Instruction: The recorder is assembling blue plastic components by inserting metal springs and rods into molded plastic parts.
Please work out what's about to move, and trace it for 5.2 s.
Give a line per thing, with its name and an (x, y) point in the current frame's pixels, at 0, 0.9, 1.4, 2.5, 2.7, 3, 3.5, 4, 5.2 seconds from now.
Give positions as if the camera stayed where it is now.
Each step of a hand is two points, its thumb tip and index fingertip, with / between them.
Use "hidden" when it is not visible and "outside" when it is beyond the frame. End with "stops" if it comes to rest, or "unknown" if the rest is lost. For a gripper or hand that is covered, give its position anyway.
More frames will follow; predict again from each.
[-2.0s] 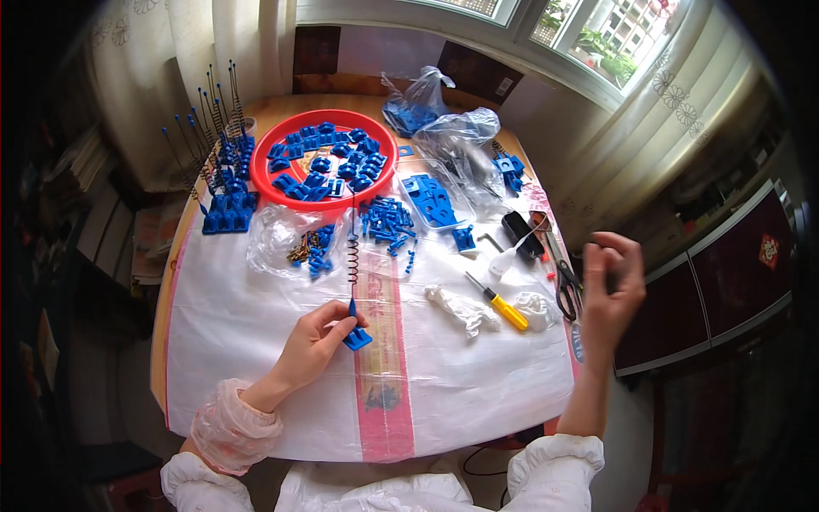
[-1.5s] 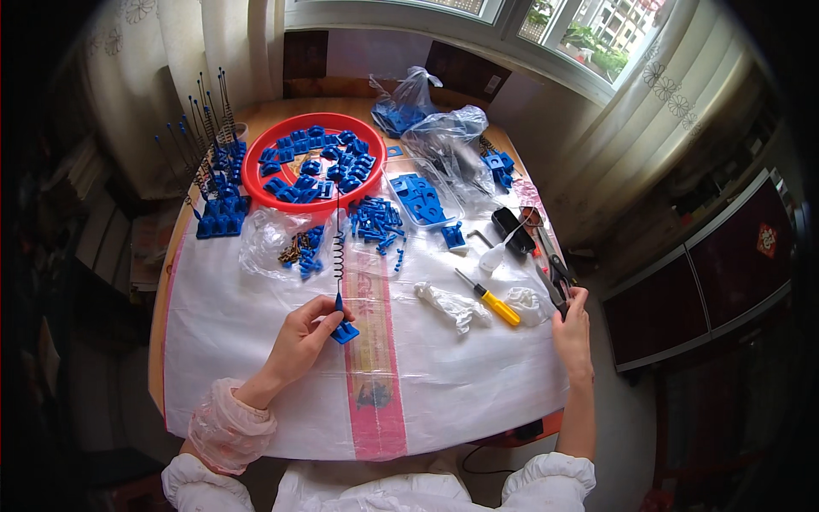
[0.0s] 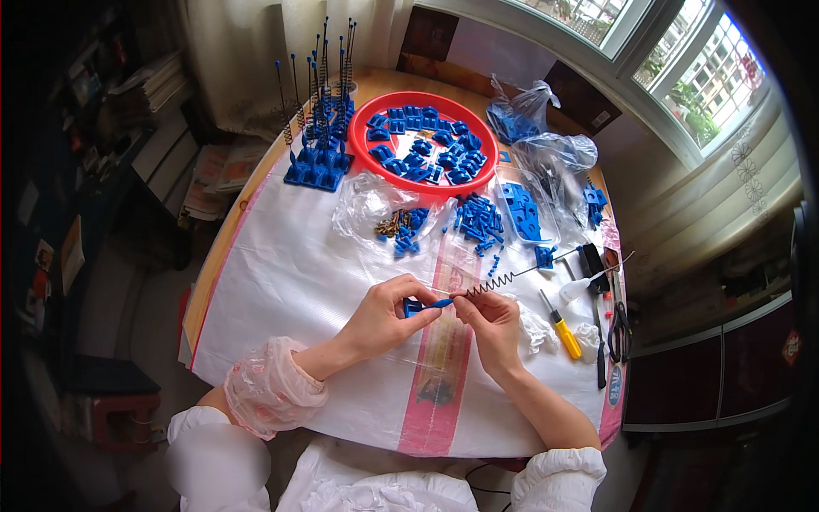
blue plastic base with spring and rod: (443, 303) (462, 295) stops
left hand: (438, 314)/(436, 305) (429, 286)/(449, 295) (421, 279)/(452, 311) (433, 295)/(450, 293) (432, 292)/(451, 298) (429, 290)/(449, 304) (430, 287)/(447, 308) (433, 288)/(448, 320) (432, 290)/(449, 304)
right hand: (459, 300)/(454, 294) (479, 288)/(475, 290) (480, 291)/(481, 292) (478, 289)/(477, 289) (475, 289)/(472, 281) (473, 293)/(470, 283) (474, 291)/(469, 288) stops

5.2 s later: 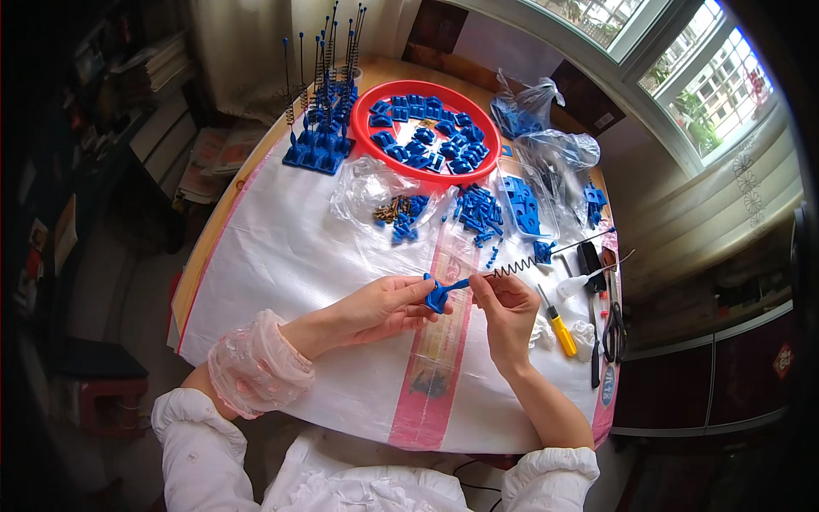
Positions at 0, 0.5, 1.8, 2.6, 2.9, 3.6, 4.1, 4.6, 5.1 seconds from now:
blue plastic base with spring and rod: (459, 284) (458, 283) (482, 276) (294, 160) (300, 167) (299, 167) (300, 168) (304, 169) (307, 170)
left hand: (430, 278)/(447, 294) (429, 276)/(445, 293) (434, 290)/(449, 310) (443, 310)/(456, 322) stops
right hand: (474, 280)/(473, 280) (471, 282)/(468, 276) (506, 276)/(507, 270) (322, 155)/(331, 152) (325, 161)/(332, 158) stops

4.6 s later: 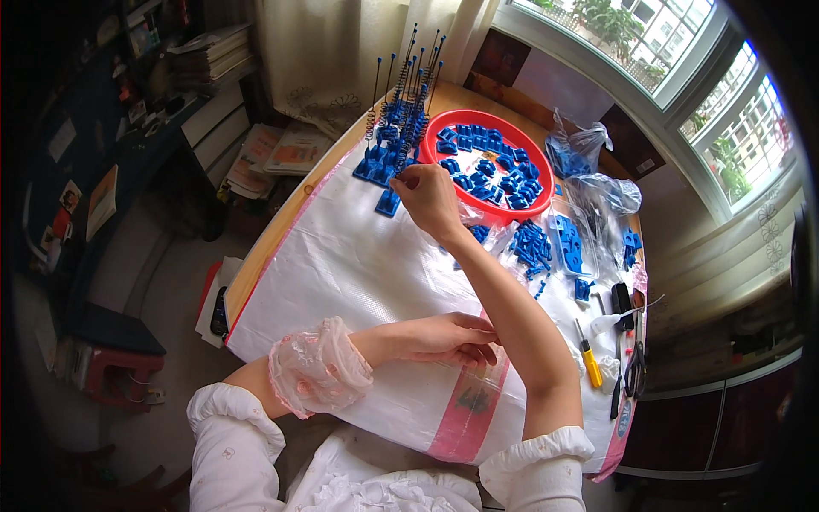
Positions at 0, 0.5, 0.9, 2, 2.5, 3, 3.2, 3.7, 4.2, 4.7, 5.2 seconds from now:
blue plastic base with spring and rod: (390, 188) (393, 189) (394, 189) (476, 193) (476, 193) (476, 193) (476, 193) (476, 193) (476, 193) hidden hidden
blue ridged square plastic base: hidden hidden hidden hidden hidden hidden hidden (447, 160) (438, 248) (430, 276) (430, 276)
blue ridged square plastic base: hidden hidden hidden hidden hidden hidden hidden (456, 177) (447, 260) (436, 300) (436, 300)
left hand: (494, 335)/(505, 343) (494, 333)/(504, 342) (494, 334)/(505, 344) (487, 340)/(496, 340) (463, 176)/(466, 163) (447, 190)/(453, 171) (445, 190)/(455, 169) (449, 188)/(459, 167) (431, 263)/(450, 242) (476, 234)/(474, 206) (476, 190)/(476, 165)
right hand: (396, 182)/(401, 182) (395, 182)/(401, 182) (394, 183)/(401, 182) (526, 333)/(525, 324) (505, 352)/(505, 340) stops

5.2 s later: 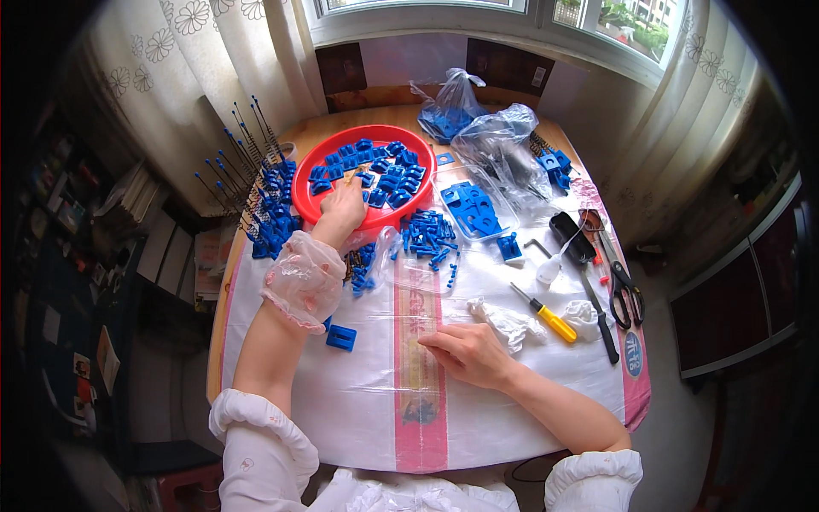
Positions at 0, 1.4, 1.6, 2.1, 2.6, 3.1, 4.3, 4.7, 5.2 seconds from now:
blue ridged square plastic base: hidden hidden hidden hidden hidden hidden (348, 201) (380, 239) (375, 325)
blue ridged square plastic base: hidden hidden hidden hidden hidden hidden hidden (357, 241) (341, 276)
left hand: (365, 207)/(356, 185) (382, 200)/(367, 184) (389, 212)/(373, 181) (375, 206)/(356, 183) (372, 199)/(355, 181) (360, 205)/(344, 177) (349, 204)/(336, 192) (377, 248)/(365, 236) (371, 323)/(367, 296)

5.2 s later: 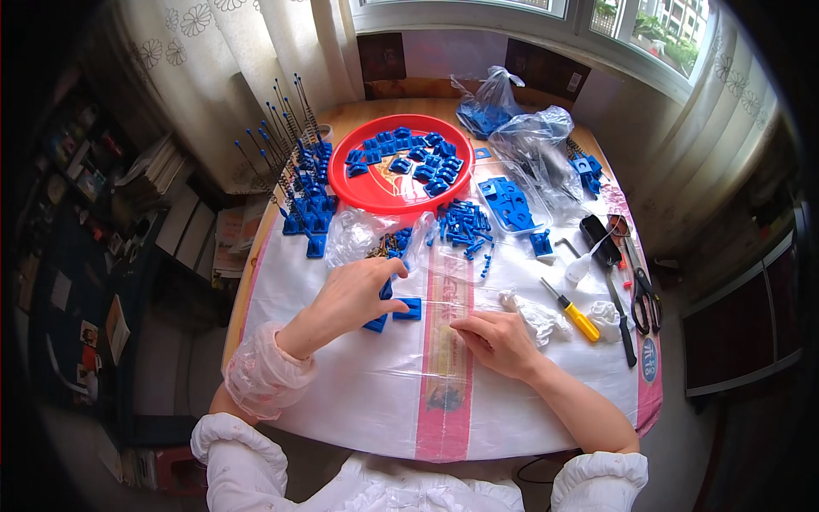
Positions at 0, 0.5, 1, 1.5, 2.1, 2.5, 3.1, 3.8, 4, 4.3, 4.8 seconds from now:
blue ridged square plastic base: (384, 255) (368, 288) stops
blue ridged square plastic base: (385, 291) (374, 297) (387, 319) (416, 339) (450, 354) (454, 357) (458, 343) (474, 344) (468, 340) (475, 348) (479, 347)
left hand: (404, 306)/(402, 278) (392, 285)/(382, 270) (391, 325)/(396, 304) (416, 338)/(433, 325) (440, 360)/(443, 350) (443, 364)/(439, 356) (443, 380)/(447, 375) stops

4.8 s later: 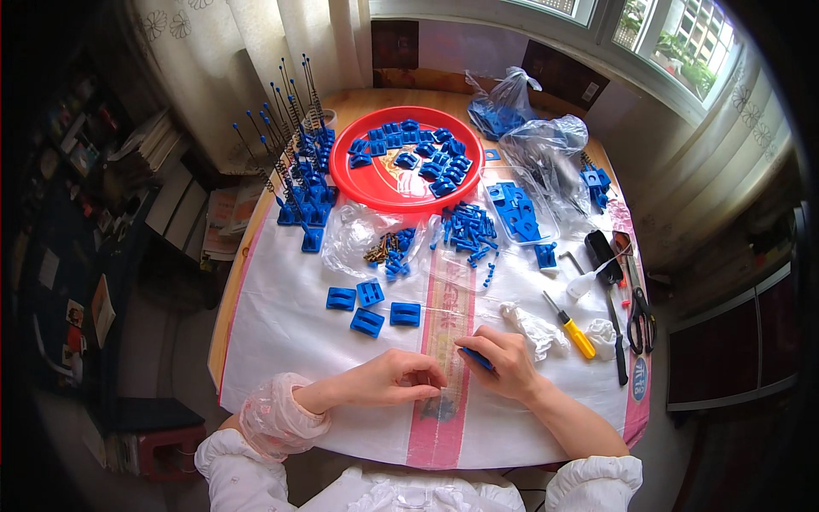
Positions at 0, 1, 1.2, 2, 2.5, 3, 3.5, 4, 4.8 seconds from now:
left hand: (435, 395)/(442, 388) (437, 392)/(443, 386) (436, 392)/(442, 385) (396, 335)/(401, 329) (404, 333)/(413, 310) (389, 318)/(393, 301) (359, 188)/(361, 182) (386, 124)/(393, 119) (387, 139)/(388, 137)

